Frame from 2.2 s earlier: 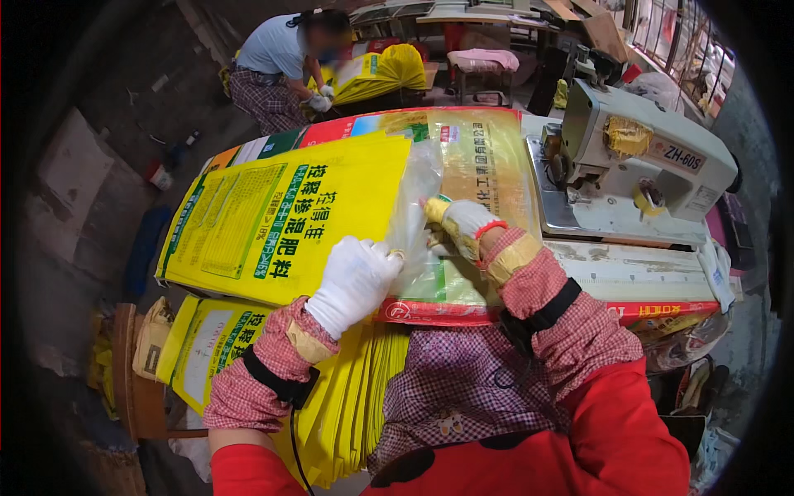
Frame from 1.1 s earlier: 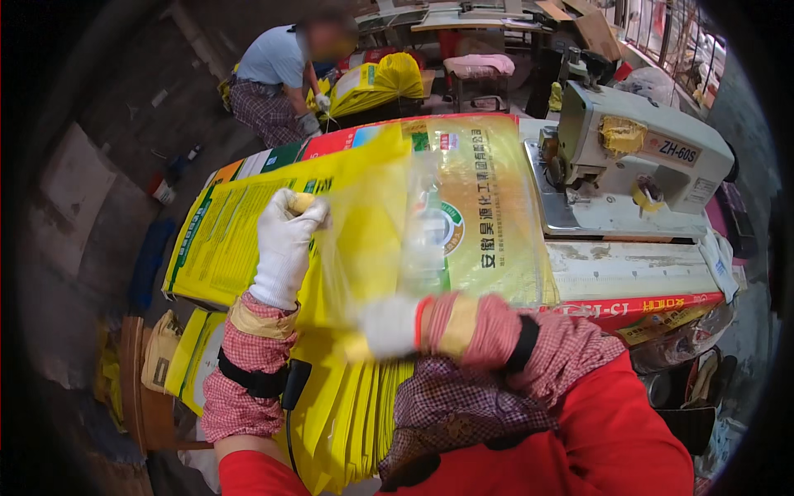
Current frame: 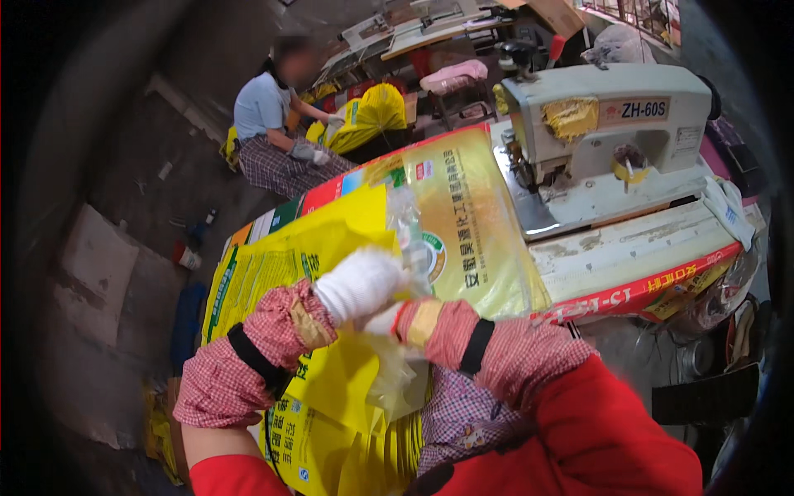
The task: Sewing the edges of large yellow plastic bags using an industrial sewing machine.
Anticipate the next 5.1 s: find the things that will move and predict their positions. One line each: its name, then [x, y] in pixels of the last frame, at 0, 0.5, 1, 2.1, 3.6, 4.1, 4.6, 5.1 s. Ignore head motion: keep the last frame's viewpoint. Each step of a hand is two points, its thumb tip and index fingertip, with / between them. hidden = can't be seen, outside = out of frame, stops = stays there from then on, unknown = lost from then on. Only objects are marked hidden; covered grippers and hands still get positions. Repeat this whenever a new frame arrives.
yellow plastic bag with clear liner: [310, 310] [325, 285] [421, 255] [410, 286] [479, 293] [472, 238] [488, 200] [474, 179]
left hand: [383, 275]/[385, 267] [323, 160]/[321, 161] [431, 88]/[423, 88] [419, 112]/[413, 112] [494, 175]/[496, 171] [515, 175]/[510, 170] [539, 335]/[514, 306] [542, 240]/[549, 216]
right hand: [331, 317]/[327, 302] [365, 333]/[362, 321] [486, 330]/[489, 326] [471, 265]/[466, 261] [573, 298]/[570, 276] [532, 215]/[528, 216] [527, 228]/[519, 222] [521, 219]/[518, 215]

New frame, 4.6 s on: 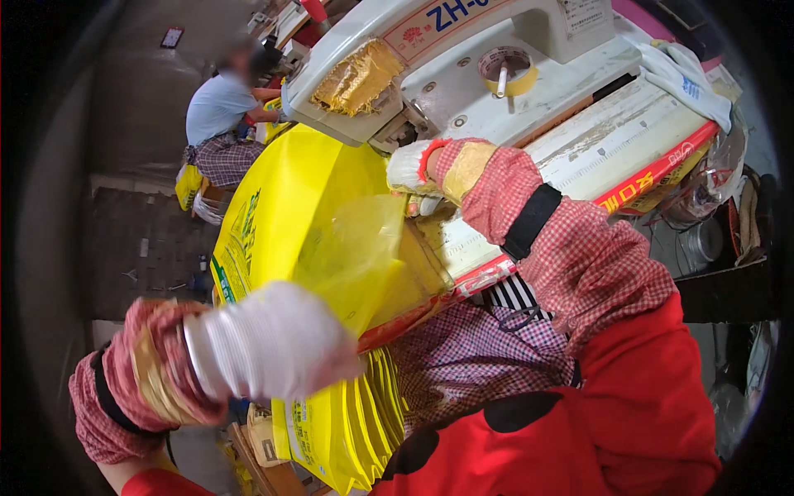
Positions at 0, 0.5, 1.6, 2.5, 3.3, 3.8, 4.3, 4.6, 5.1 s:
yellow plastic bag with clear liner: [316, 223] [311, 197] [288, 241] [305, 215] [305, 216] [315, 208] [315, 228] [275, 197] [262, 179]
left hand: [357, 373]/[328, 349] [375, 245]/[390, 204] [431, 367]/[423, 344] [373, 332]/[368, 329] [414, 351]/[405, 342] [409, 335]/[412, 320] [418, 355]/[410, 346] [396, 222]/[392, 220] [255, 307]/[253, 303]
right hand: [410, 199]/[402, 193] [401, 192]/[400, 185] [388, 255]/[386, 245] [400, 233]/[406, 232] [398, 190]/[381, 199] [397, 202]/[384, 207] [403, 239]/[404, 222] [408, 202]/[405, 189] [367, 223]/[369, 214]

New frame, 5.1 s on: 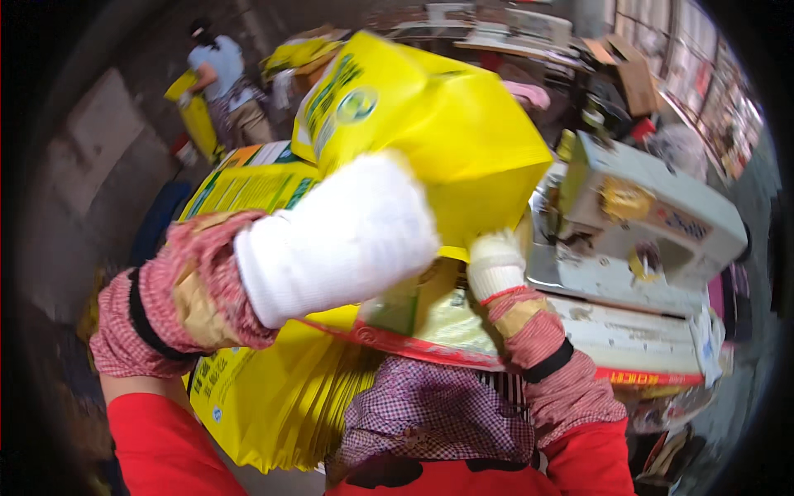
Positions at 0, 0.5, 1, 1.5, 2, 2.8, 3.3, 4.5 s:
yellow plastic bag with clear liner: [416, 130] [264, 259] [328, 258] [253, 304] [179, 345] [216, 374] [233, 368] [224, 390]
yellow plastic bag with clear liner: [254, 196] [254, 196] [254, 196] [254, 196] [254, 196] [254, 196] [254, 196] [253, 273]
left hand: [395, 243]/[397, 238] [311, 263]/[311, 225] [222, 278]/[227, 273] [266, 385]/[287, 378] [228, 410]/[229, 395] [276, 450]/[272, 448] [278, 392]/[277, 382] [358, 319]/[351, 305]
right hand: [460, 251]/[462, 244] [493, 319]/[490, 308] [405, 429]/[386, 418] [453, 300]/[438, 277] [354, 304]/[338, 285] [339, 348]/[333, 340] [359, 376]/[347, 360] [353, 285]/[365, 291]

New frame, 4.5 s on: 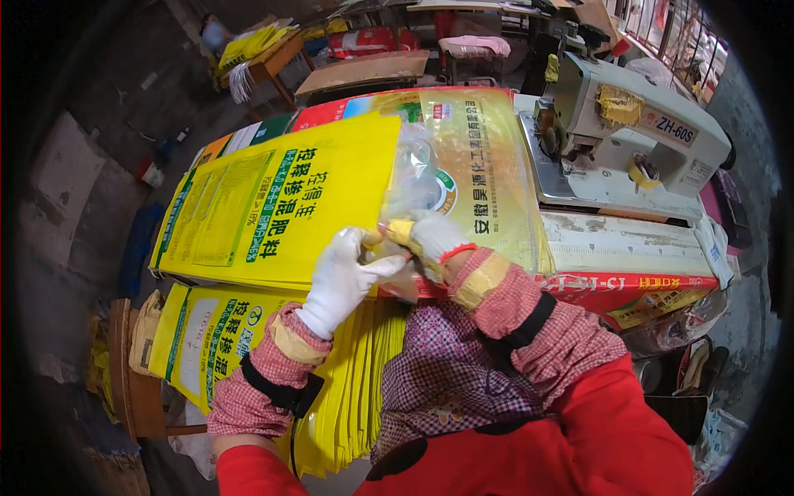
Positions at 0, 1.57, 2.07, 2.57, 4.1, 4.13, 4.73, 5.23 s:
yellow plastic bag with clear liner: [283, 208] [280, 247] [282, 279] [303, 192] [418, 277] [430, 278] [476, 269] [479, 270]
left hand: [394, 263]/[382, 251] [373, 375]/[367, 362] [375, 211]/[378, 204] [378, 38]/[379, 32] [493, 94]/[491, 88] [496, 106]/[496, 102] [514, 136]/[514, 136] [513, 153]/[515, 154]
right hand: [380, 230]/[391, 237] [351, 155]/[348, 162] [318, 285]/[305, 241] [299, 312]/[296, 308] [526, 226]/[515, 223] [542, 235]/[530, 234] [575, 282]/[574, 272] [578, 307]/[576, 299]

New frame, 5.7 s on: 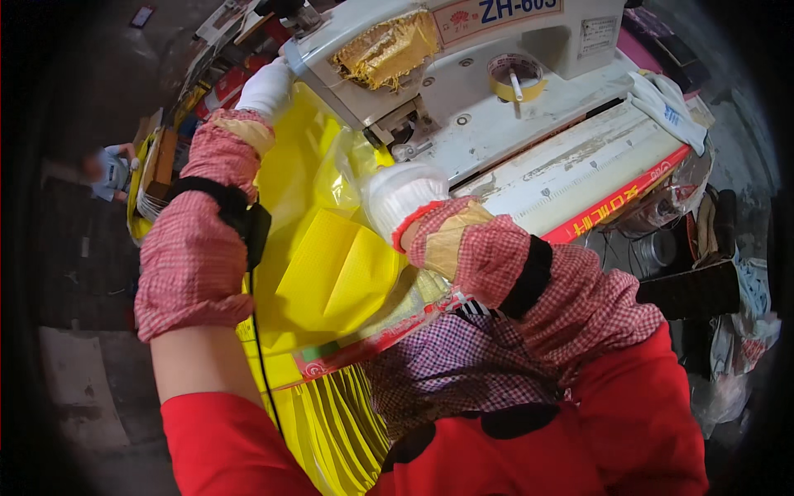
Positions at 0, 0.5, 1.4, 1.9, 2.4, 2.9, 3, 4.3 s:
yellow plastic bag with clear liner: [316, 242] [300, 194] [305, 231] [268, 221] [271, 209] [293, 225] [297, 226] [304, 204]
left hand: [289, 77]/[292, 72] [409, 305]/[415, 256] [416, 397]/[404, 388] [399, 350]/[397, 341] [263, 312]/[259, 300] [376, 408]/[362, 392] [386, 408]/[375, 397] [401, 412]/[367, 384]
right hand: [383, 200]/[391, 195] [372, 204]/[366, 195] [379, 251]/[376, 224] [383, 270]/[385, 266] [303, 221]/[304, 219] [396, 288]/[371, 295] [394, 301]/[368, 305] [374, 236]/[380, 228]

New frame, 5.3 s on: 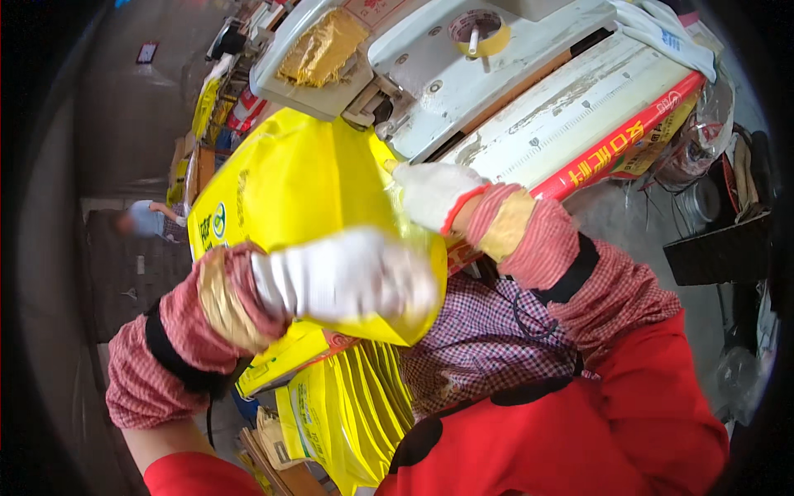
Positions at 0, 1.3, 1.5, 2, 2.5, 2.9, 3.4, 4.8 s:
yellow plastic bag with clear liner: [304, 205] [292, 220] [283, 199] [294, 192] [302, 198] [277, 214] [237, 184] [272, 293]
left hand: [406, 306]/[402, 300] [434, 300]/[436, 297] [385, 221]/[394, 205] [375, 200]/[378, 189] [348, 271]/[347, 246] [436, 318]/[425, 314] [345, 154]/[342, 151] [281, 349]/[278, 334]
right hand: [415, 187]/[407, 176] [432, 207]/[437, 193] [425, 213]/[429, 206] [423, 214]/[428, 209] [428, 217]/[432, 212] [415, 204]/[415, 190] [387, 181]/[380, 166] [380, 273]/[364, 261]

